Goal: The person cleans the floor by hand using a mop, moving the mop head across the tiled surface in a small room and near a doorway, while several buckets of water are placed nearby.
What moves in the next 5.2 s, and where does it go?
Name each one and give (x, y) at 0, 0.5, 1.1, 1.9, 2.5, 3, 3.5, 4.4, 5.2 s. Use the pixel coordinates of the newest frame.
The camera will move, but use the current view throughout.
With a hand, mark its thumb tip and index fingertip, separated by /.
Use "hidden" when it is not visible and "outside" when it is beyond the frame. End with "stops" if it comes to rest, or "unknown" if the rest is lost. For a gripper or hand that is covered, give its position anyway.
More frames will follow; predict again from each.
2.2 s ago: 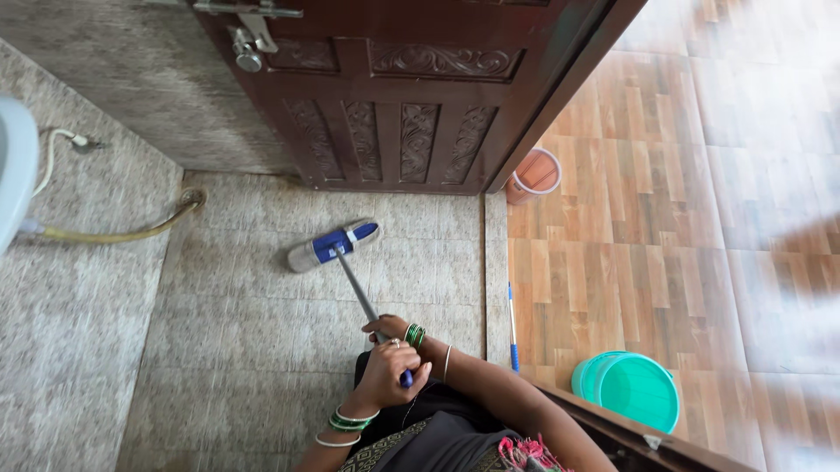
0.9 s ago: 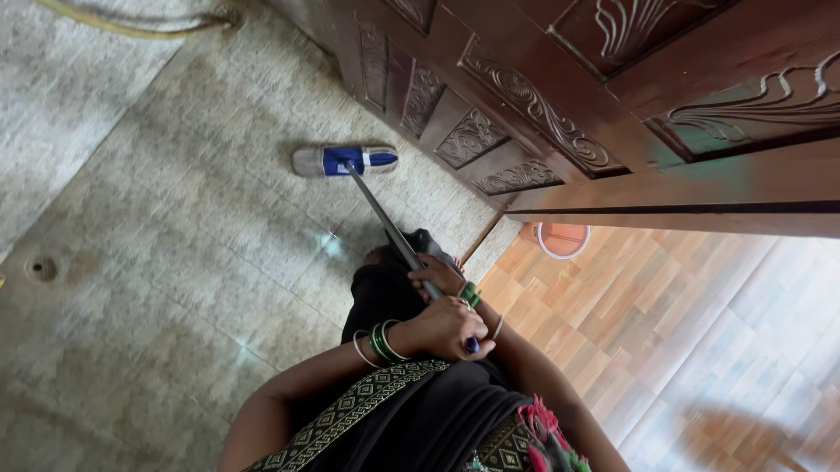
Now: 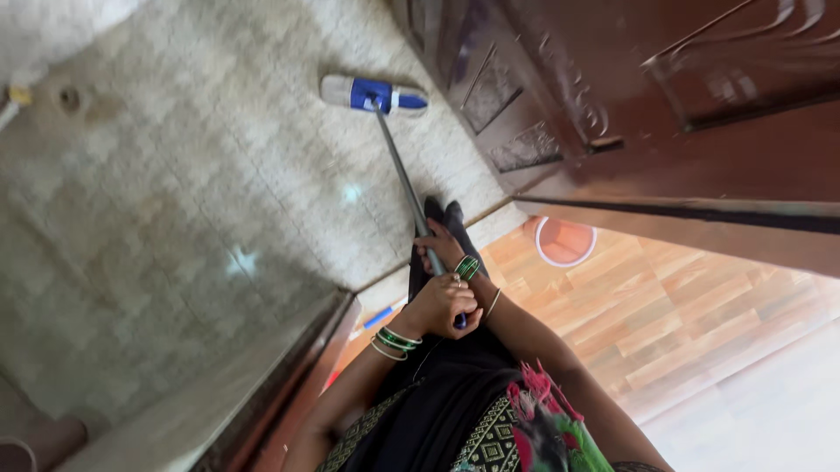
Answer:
blue and white flat mop with grey handle: (378, 109) (361, 192) (409, 258) (481, 292) (491, 329) (434, 226) (504, 348) (468, 300) (433, 243)
left hand: (481, 312)/(460, 317) (501, 407)/(479, 406) (585, 454)/(561, 450) outside (591, 438)/(604, 421) (516, 328)/(516, 312) (576, 423)/(583, 409) (584, 379)/(585, 368) (568, 326)/(561, 316)
right hand: (417, 242)/(426, 220) (440, 301)/(448, 269) (500, 330)/(500, 301) (560, 352)/(547, 330) outside (510, 328)/(506, 337) outside (594, 419)/(580, 416) (562, 365)/(551, 356)

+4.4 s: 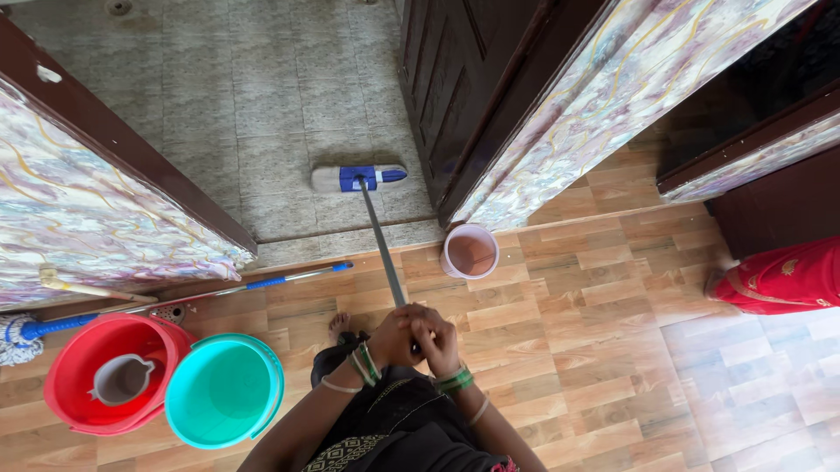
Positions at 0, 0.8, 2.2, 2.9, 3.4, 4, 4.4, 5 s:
blue and white flat mop with grey handle: (364, 186) (361, 146) (407, 159) (377, 195) (334, 154) (369, 174) (426, 187) (438, 159)
left hand: (424, 349)/(429, 334) (430, 294)/(429, 284) (486, 238)/(476, 230) (500, 272)/(486, 259) (436, 238)/(430, 239) (464, 246)/(465, 239) (530, 281)/(523, 274) (482, 295)/(478, 291)
right hand: (414, 323)/(404, 325) (410, 268)/(404, 256) (487, 229)/(478, 220) (495, 274)/(492, 271) (421, 249)/(424, 250) (454, 245)/(457, 245) (574, 276)/(563, 282) (518, 304)/(525, 305)

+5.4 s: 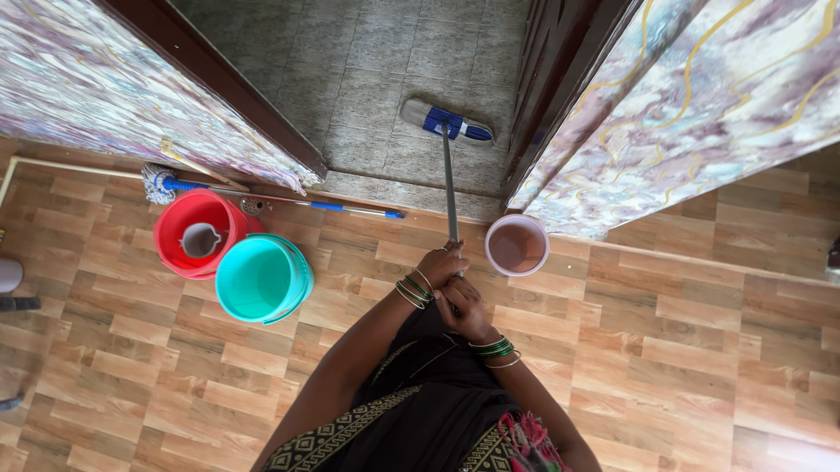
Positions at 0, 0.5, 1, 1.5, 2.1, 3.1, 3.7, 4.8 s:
blue and white flat mop with grey handle: (445, 132) (425, 202) (419, 215) (429, 127) (443, 78) (358, 153) (402, 9) (399, 129)
left hand: (460, 269)/(458, 267) (441, 347)/(433, 344) (439, 366)/(436, 358) (445, 274)/(443, 271) (427, 247)/(422, 240) (418, 301)/(406, 296) (460, 143)/(450, 149) (455, 270)/(448, 264)
right hand: (436, 293)/(441, 295) (389, 387)/(396, 394) (385, 409)/(392, 418) (405, 295)/(410, 300) (388, 266)/(392, 263) (363, 320)/(367, 329) (417, 134)/(425, 145) (412, 284)/(417, 291)

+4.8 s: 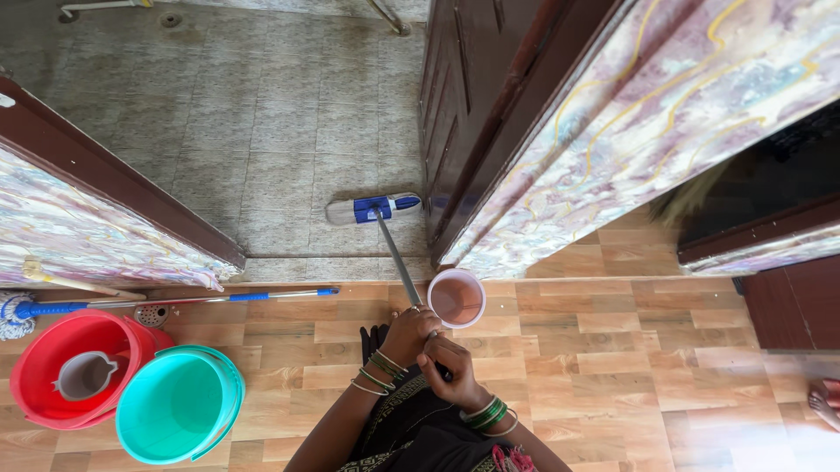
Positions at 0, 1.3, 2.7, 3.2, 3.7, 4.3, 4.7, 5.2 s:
blue and white flat mop with grey handle: (378, 216) (361, 135) (385, 205) (376, 157) (376, 185) (379, 208) (378, 151) (377, 127)
left hand: (443, 335)/(435, 332) (423, 247)/(414, 245) (446, 305)/(444, 296) (415, 267)/(413, 264) (423, 301)/(419, 299) (454, 316)/(448, 313) (451, 256)/(447, 254) (437, 230)/(435, 228)
right hand: (422, 356)/(428, 361) (396, 249)/(403, 256) (432, 315)/(436, 325) (395, 275)/(401, 283) (401, 316)/(407, 322) (445, 331)/(448, 342) (440, 261)/(443, 266) (421, 226)/(429, 230)

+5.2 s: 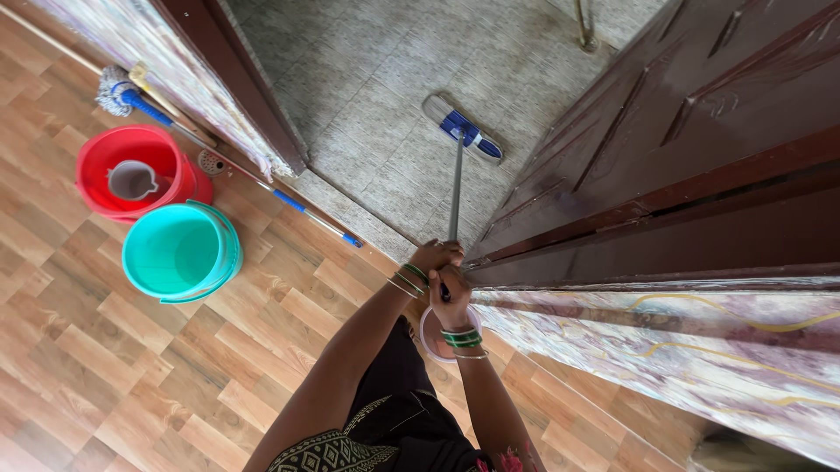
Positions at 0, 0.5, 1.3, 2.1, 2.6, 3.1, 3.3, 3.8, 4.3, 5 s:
blue and white flat mop with grey handle: (461, 140) (447, 216) (405, 295) (432, 151) (430, 174) (400, 261) (391, 255) (396, 205) (434, 119) (381, 111)
left hand: (456, 267)/(456, 264) (457, 344)/(459, 339) (428, 446)/(428, 438) (447, 287)/(454, 279) (448, 306)/(451, 297) (414, 402)/(413, 394) (408, 400)/(408, 393) (414, 346)/(412, 336) (429, 260)/(433, 257) (355, 251)/(355, 250)
right hand: (432, 271)/(437, 280) (437, 375)/(443, 384) outside (415, 303)/(423, 313) (413, 337)/(428, 348) (360, 461)/(372, 471) (351, 451)/(358, 459) (373, 364)/(376, 370) (389, 260)/(397, 273) (300, 238)/(301, 252)

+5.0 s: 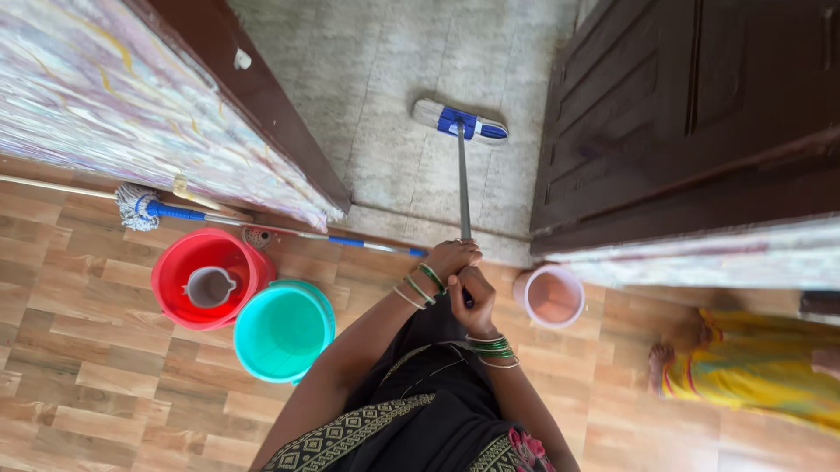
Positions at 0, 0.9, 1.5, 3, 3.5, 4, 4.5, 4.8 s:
blue and white flat mop with grey handle: (461, 131) (439, 282) (465, 315) (422, 166) (457, 69) (472, 31) (473, 62) (467, 138)
left hand: (472, 265)/(470, 264) (486, 447)/(483, 436) (489, 463)/(490, 448) (453, 303)/(452, 297) (465, 213)/(462, 210) (478, 162)/(476, 158) (486, 173)/(483, 165) (466, 265)/(468, 259)
right hand: (453, 276)/(458, 288) outside outside (426, 313)/(430, 322) (444, 210)/(453, 222) (469, 142)/(476, 153) (465, 169)/(471, 183) (445, 264)/(449, 276)

